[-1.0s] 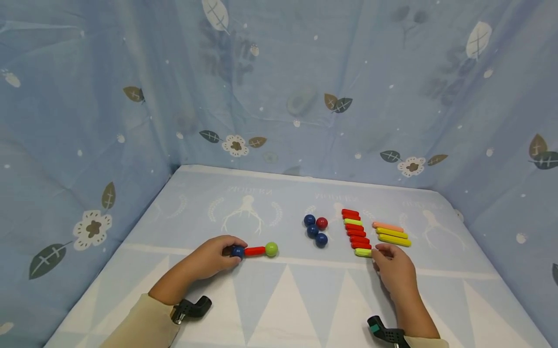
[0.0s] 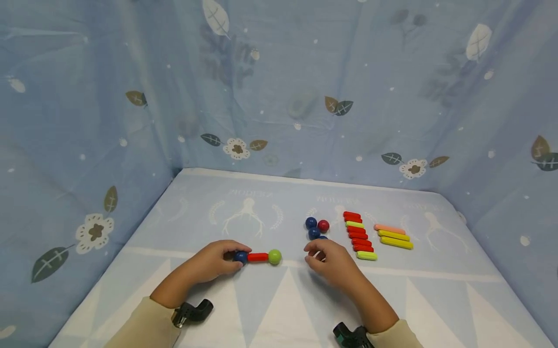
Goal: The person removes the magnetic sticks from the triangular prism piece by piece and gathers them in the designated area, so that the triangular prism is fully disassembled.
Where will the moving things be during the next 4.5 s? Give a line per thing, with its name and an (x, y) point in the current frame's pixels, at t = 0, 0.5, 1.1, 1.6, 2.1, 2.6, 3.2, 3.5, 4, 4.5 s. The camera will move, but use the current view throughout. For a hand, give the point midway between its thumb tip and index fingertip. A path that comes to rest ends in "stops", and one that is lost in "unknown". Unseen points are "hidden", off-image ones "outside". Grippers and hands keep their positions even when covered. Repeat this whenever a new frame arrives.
green magnetic ball: (275, 257) (276, 259) (276, 259) (277, 261) (276, 261) (276, 261) (277, 261) (279, 261) (296, 257) (318, 253)
right hand: (302, 255) (278, 252) (263, 263) (264, 263) (265, 263) (265, 264) (265, 264) (267, 262) (285, 257) (308, 252)

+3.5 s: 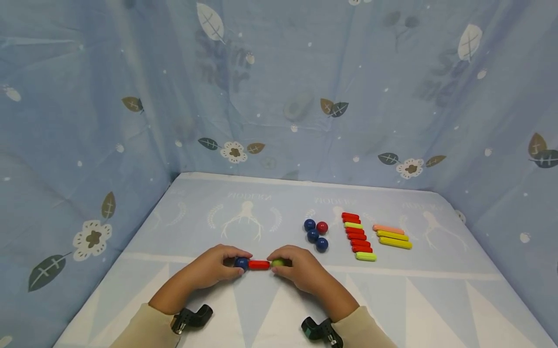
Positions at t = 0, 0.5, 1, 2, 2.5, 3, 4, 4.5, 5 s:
green magnetic ball: (278, 263) (295, 259) (317, 254) (332, 252) (330, 253) (330, 253) stops
right hand: (266, 265) (284, 260) (307, 254) (326, 249) (324, 250) (324, 251) (287, 256) (256, 262) (254, 265)

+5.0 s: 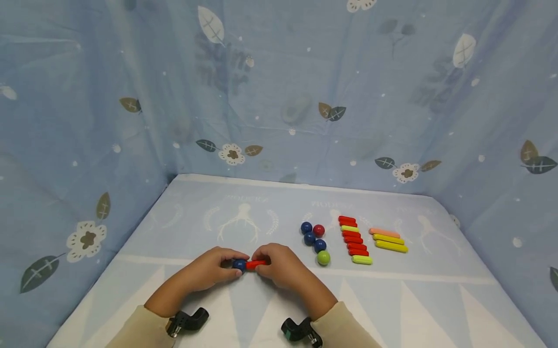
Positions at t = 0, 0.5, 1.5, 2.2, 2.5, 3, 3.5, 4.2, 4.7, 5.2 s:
short red magnetic stick: (255, 265) (256, 263) (257, 266) (264, 267) (274, 270) (292, 266) (310, 259) (349, 258) (361, 262) (365, 265)
right hand: (251, 268) (249, 265) (249, 269) (257, 270) (267, 272) (287, 268) (308, 259) (346, 256) (360, 259) (369, 264)

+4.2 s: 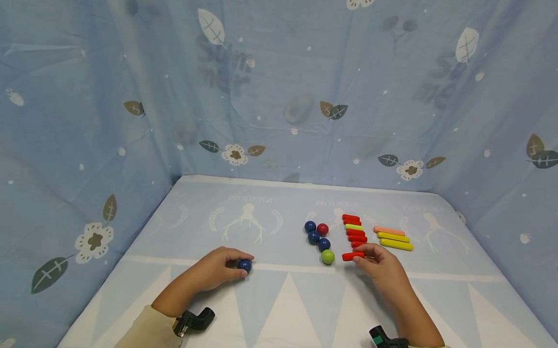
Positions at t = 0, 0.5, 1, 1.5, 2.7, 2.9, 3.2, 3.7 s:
short red magnetic stick: (353, 256) (366, 260) (370, 263) (369, 263) (361, 264) hidden hidden hidden
blue magnetic ball: (245, 266) (244, 266) (245, 265) (245, 266) (296, 258) (301, 255) (307, 254) (312, 254)
left hand: (249, 266) (249, 266) (249, 267) (249, 267) (295, 260) (302, 258) (306, 256) (310, 256)
right hand: (351, 254) (365, 258) (373, 262) (374, 264) (363, 253) (363, 253) stops

